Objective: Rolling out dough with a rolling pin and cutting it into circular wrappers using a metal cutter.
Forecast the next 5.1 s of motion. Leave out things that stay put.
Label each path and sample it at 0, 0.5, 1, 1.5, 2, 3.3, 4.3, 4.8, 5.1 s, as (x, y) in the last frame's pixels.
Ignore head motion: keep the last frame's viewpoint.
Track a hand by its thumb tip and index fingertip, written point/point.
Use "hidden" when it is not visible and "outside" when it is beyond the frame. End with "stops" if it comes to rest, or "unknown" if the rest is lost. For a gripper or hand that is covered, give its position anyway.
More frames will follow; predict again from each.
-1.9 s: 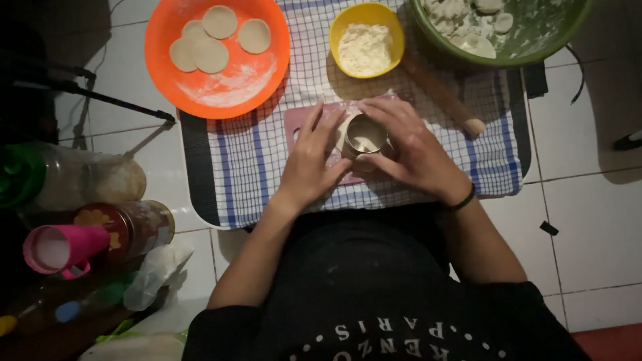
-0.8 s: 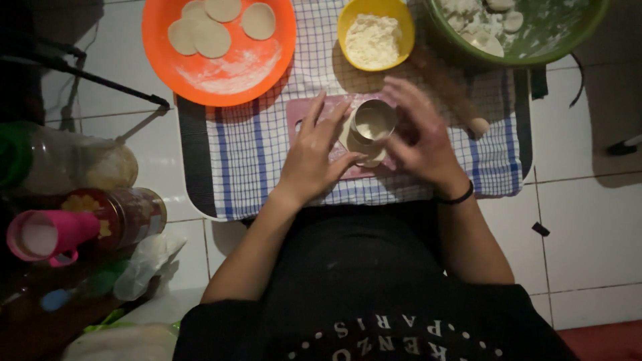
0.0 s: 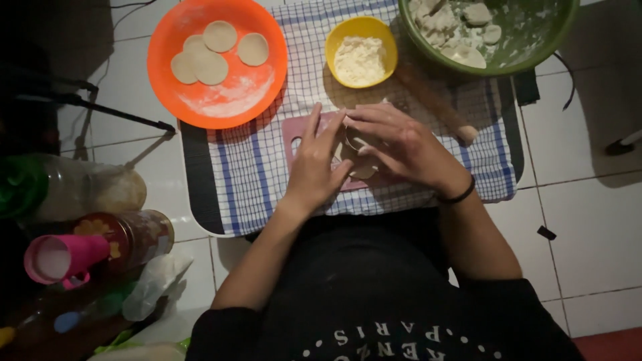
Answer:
round metal cutter: (361, 134) (360, 137) (360, 134) (358, 134) (359, 134) (363, 134) (362, 136) (315, 94) (310, 84)
left hand: (352, 164)/(343, 112) (348, 164)/(343, 119) (353, 172)/(343, 123) (353, 156)/(335, 105) (354, 156)/(332, 103) (347, 160)/(333, 103) (375, 161)/(347, 96) (341, 118)/(301, 59) (317, 106)/(305, 52)
right hand: (359, 146)/(348, 125) (370, 158)/(349, 138) (366, 174)/(348, 140) (364, 171)/(346, 142) (361, 171)/(344, 138) (345, 143)/(368, 95) (367, 169)/(396, 114) (379, 158)/(396, 114) (377, 156)/(384, 124)

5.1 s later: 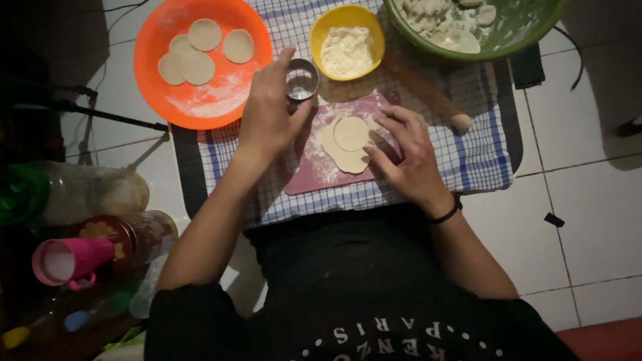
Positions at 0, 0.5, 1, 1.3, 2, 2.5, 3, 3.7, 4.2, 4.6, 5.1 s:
round dough wrapper: (351, 133) (351, 133) (351, 133) (354, 135) (349, 143) (340, 137) (254, 100) (201, 61) (197, 62) stops
round dough wrapper: (238, 46) (238, 46) (238, 46) (238, 46) (238, 46) (238, 46) (238, 46) (238, 46) (242, 60) (219, 30) (179, 38)
left hand: (307, 103)/(290, 49) (342, 163)/(335, 136) (348, 165)/(346, 149) (348, 165)/(347, 150) (357, 153)/(348, 126) (343, 136)/(337, 120) (250, 106)/(245, 98) (191, 56)/(195, 59) (190, 57)/(191, 46) (189, 57)/(181, 40) (156, 44)/(157, 35)
right hand: (368, 151)/(374, 119) (354, 142)/(363, 117) (350, 143)/(360, 122) (353, 127)/(367, 119) (354, 140)/(355, 127) (355, 141)/(356, 130) (272, 99)/(273, 88) (238, 49)/(221, 33) (229, 42)/(231, 38) (213, 9)/(211, 6) (186, 14)/(171, 3)

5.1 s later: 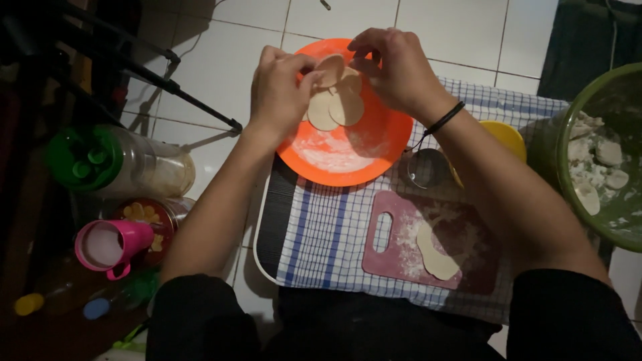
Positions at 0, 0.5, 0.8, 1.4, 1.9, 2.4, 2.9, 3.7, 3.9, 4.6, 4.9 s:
rolled-out dough sheet: (434, 256) (434, 256) (434, 256) (434, 256) (434, 256) (434, 256) (434, 256) (444, 255) (445, 256) (440, 270) (439, 264)
round dough wrapper: (346, 108) (346, 108) (346, 108) (350, 110) (349, 107) (361, 88) (365, 82) stops
left hand: (313, 75)/(317, 67) (320, 66)/(320, 63) (323, 89)/(327, 68) (338, 112)/(334, 105) (338, 109)/(333, 98) (352, 78)/(348, 73) (367, 107)/(366, 106) (438, 261)/(445, 231) (438, 263)/(444, 244) (442, 268)/(452, 263) (438, 258)/(448, 261)
right hand: (361, 64)/(353, 49) (370, 73)/(359, 61) (387, 89)/(379, 81) (355, 103)/(351, 92) (353, 95)/(357, 90) (373, 74)/(376, 70) (409, 100)/(402, 95) (458, 280)/(487, 245) (459, 277)/(476, 250) (475, 274)/(471, 276) (470, 276)/(469, 279)

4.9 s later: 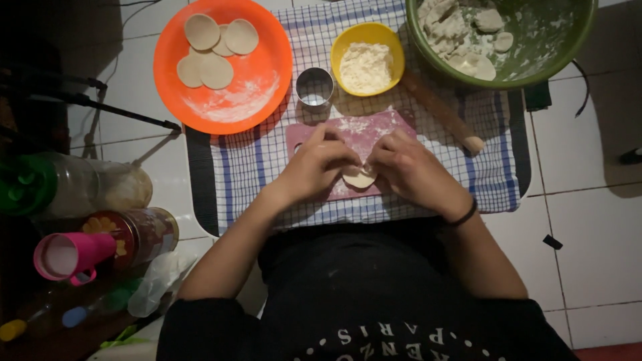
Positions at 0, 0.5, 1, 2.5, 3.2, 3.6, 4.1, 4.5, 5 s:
rolled-out dough sheet: (359, 175) (357, 175) (356, 175) (356, 173) (358, 175) (358, 175) (350, 149) stops
left hand: (349, 167)/(356, 166) (351, 173)/(351, 164) (346, 169)/(349, 166) (357, 169)/(357, 151) (366, 170)/(363, 165) (365, 166)/(365, 157) (356, 144)/(352, 131) (336, 158)/(339, 135) (342, 158)/(341, 148)
right hand: (381, 173)/(377, 175) (372, 170)/(365, 166) (371, 168)/(363, 159) (372, 176)/(363, 146) (392, 156)/(389, 149) (391, 158)/(388, 151) (388, 157)/(388, 151) stops

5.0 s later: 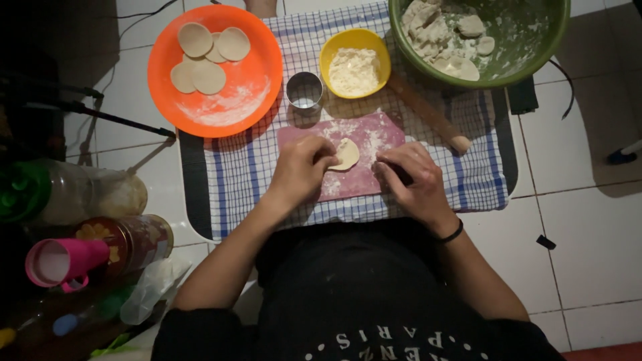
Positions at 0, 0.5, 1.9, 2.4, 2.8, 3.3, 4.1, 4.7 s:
rolled-out dough sheet: (344, 154) (359, 155) stops
large lump of dough: (425, 28) (425, 28) (425, 28) (425, 28) (425, 28) (425, 28) (445, 34) (451, 36)
left hand: (337, 163)/(335, 153) (386, 120)/(391, 115) outside outside outside (439, 7)/outside (423, 44)/(427, 28) (434, 45)/(443, 11)
right hand: (377, 164)/(378, 158) (435, 157)/(438, 152) (471, 79)/(468, 79) (443, 42)/outside (441, 29)/(444, 21) (472, 23)/(458, 15) (445, 51)/(465, 54) (458, 39)/(452, 24)

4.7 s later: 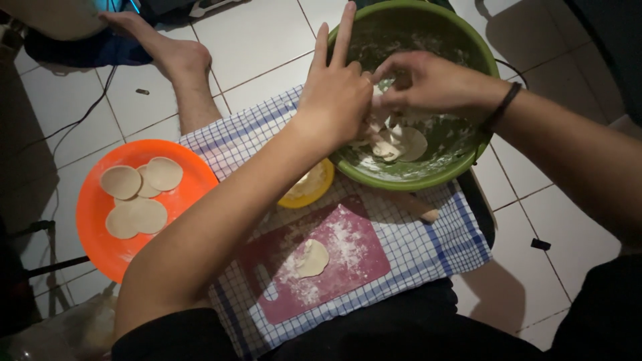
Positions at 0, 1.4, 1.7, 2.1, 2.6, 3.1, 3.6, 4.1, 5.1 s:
large lump of dough: (376, 103) (361, 86) (363, 90) (364, 100) (366, 106) (363, 102) (374, 104) (378, 108) (360, 106)
left hand: (365, 105)/(365, 69) (345, 85)/(347, 73) (343, 89)/(349, 78) (342, 89)/(341, 83) (357, 101)/(362, 81) (366, 113)/(354, 88) (364, 100)/(354, 90) (357, 112)/(355, 91) (348, 111)/(344, 92)
right hand: (385, 104)/(377, 83) (381, 86)/(376, 61) (385, 91)/(380, 76) (394, 97)/(377, 96) (398, 111)/(377, 104) (379, 115)/(376, 103) (390, 104)/(389, 104) (417, 92)/(411, 78) (382, 118)/(373, 114)

